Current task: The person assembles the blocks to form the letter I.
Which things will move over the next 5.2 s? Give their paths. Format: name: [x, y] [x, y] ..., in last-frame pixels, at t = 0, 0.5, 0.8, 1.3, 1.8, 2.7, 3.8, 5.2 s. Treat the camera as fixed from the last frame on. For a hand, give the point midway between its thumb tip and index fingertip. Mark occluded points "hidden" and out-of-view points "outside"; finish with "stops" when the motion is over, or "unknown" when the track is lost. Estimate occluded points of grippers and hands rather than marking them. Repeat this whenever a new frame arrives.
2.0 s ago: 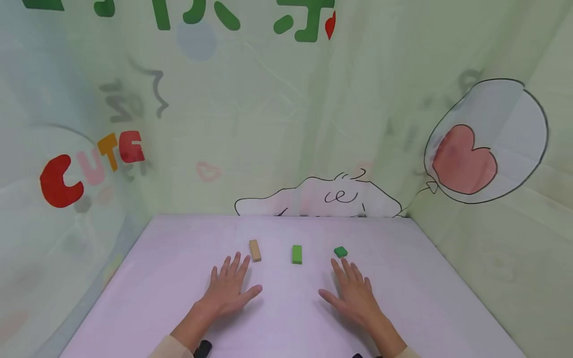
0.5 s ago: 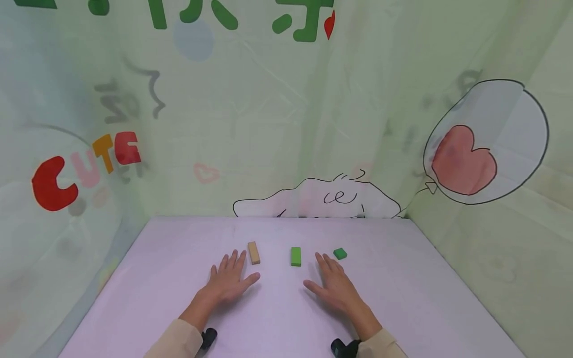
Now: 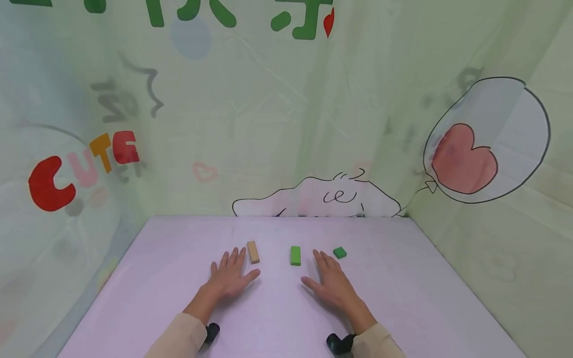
natural wood rectangular block: [253, 252] [253, 252] [253, 252] [253, 252] [253, 252] [253, 252] [254, 252] [272, 262]

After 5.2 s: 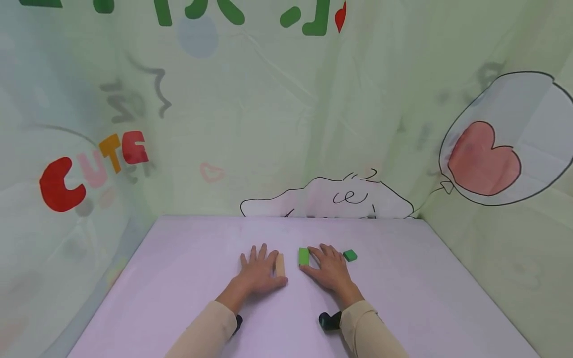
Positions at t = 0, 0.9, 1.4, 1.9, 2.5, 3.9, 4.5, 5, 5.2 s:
natural wood rectangular block: [280, 265] [292, 279] [295, 286] stops
light green rectangular block: [304, 257] [304, 257] [304, 257] [304, 257] [304, 257] [307, 260] [308, 263] [309, 268] [310, 270]
left hand: [295, 265] [309, 277] [312, 284] unknown
right hand: [319, 256] [320, 256] [320, 257] [320, 257] [320, 257] [322, 260] [323, 264] [324, 268] [325, 270]

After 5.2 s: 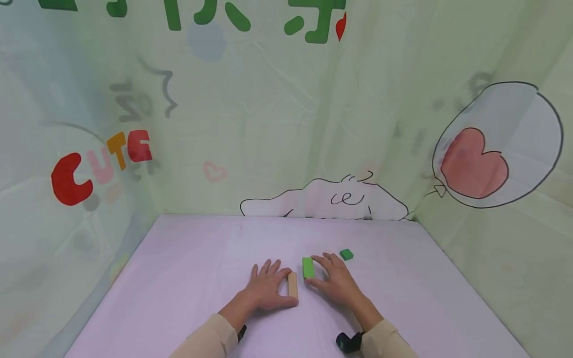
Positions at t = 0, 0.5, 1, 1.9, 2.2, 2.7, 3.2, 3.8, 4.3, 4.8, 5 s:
light green rectangular block: [308, 267] [309, 276] [309, 287] [307, 303] [304, 306] [301, 310] [298, 310] stops
right hand: [322, 268] [323, 275] [323, 286] [319, 302] [317, 306] [314, 310] [311, 310] stops

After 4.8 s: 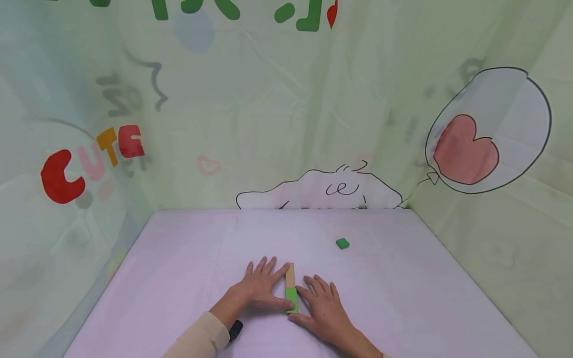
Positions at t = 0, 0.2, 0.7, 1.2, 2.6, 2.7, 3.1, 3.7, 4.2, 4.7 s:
right hand: [305, 300] [305, 300] [307, 301] [320, 284] [348, 246] [349, 246] [352, 242] stops

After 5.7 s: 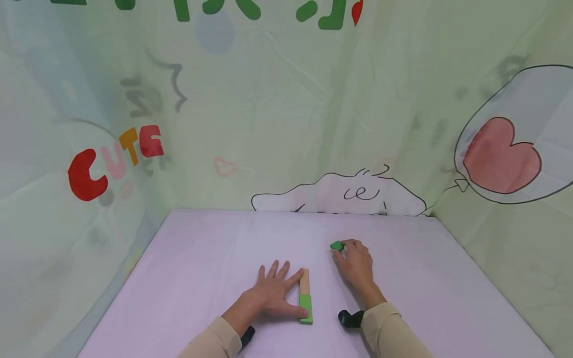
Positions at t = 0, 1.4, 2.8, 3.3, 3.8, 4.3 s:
small dark green square block: [338, 246] [311, 250] [304, 256] stops
right hand: [351, 247] [324, 251] [318, 255] stops

